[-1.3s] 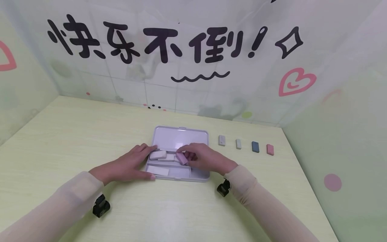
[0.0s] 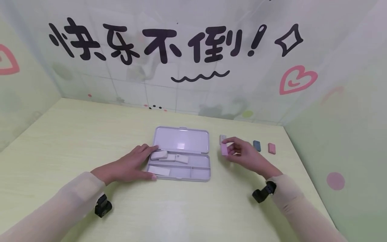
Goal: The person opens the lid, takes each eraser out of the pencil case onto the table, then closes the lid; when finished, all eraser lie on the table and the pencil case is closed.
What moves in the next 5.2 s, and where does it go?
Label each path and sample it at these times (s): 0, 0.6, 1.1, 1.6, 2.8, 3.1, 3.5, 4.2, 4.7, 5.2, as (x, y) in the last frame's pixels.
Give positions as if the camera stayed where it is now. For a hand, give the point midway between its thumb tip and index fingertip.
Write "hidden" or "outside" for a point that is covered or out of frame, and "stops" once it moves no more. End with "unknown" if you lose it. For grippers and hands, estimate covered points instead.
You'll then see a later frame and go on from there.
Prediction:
lilac-pink eraser: (224, 149) (271, 150) (285, 151) stops
right hand: (225, 152) (272, 151) (287, 153) (288, 155) (289, 149) (262, 140) (211, 150) (175, 159) (168, 157) (164, 154)

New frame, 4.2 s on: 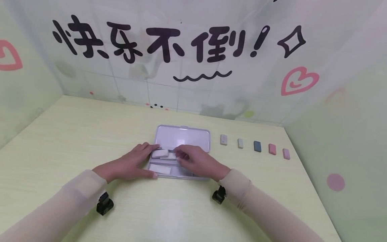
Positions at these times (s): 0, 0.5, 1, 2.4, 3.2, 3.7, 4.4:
white eraser: (160, 153) (160, 153) (160, 152) (160, 153) (165, 150) (186, 147) (223, 154)
right hand: (176, 158) (169, 156) (165, 153) (161, 151) (166, 147) (187, 144) (226, 150)

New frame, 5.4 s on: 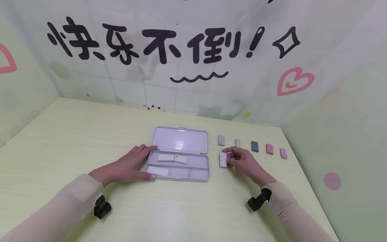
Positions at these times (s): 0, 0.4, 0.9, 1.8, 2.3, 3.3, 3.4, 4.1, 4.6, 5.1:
white eraser with a small mark: (181, 159) (181, 159) (181, 159) (180, 159) (180, 161) (180, 161) (180, 160) (182, 159) (187, 151) (211, 152)
right hand: (226, 157) (225, 159) (224, 151) (183, 160) (181, 162) (181, 161) (181, 161) (183, 160) (190, 154) (214, 155)

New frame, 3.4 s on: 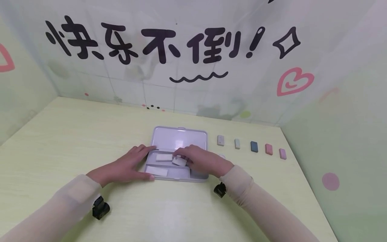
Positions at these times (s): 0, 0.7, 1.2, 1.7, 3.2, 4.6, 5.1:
white eraser with a small mark: (179, 161) (181, 159) (186, 151) (210, 152) (242, 167) hidden (242, 167)
right hand: (180, 161) (182, 160) (189, 154) (213, 155) (246, 171) (220, 157) (184, 159)

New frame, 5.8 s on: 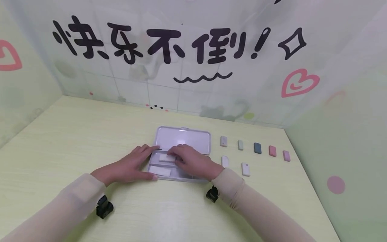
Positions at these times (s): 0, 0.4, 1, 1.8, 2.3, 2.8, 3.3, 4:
off-white eraser: (167, 158) (167, 160) (167, 159) (168, 158) (173, 156) (185, 153) (215, 157) (253, 162)
right hand: (171, 159) (170, 159) (167, 159) (168, 157) (173, 157) (187, 156) (217, 159) (256, 164)

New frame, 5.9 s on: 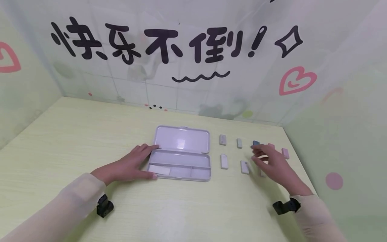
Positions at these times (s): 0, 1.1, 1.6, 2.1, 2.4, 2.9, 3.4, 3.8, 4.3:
long white eraser: (160, 170) (160, 170) (157, 170) (157, 170) (157, 170) (158, 172) (160, 169) (162, 167) (167, 155)
right hand: (253, 154) (162, 170) (160, 170) (158, 168) (157, 171) (158, 173) (160, 170) (161, 167) (168, 156)

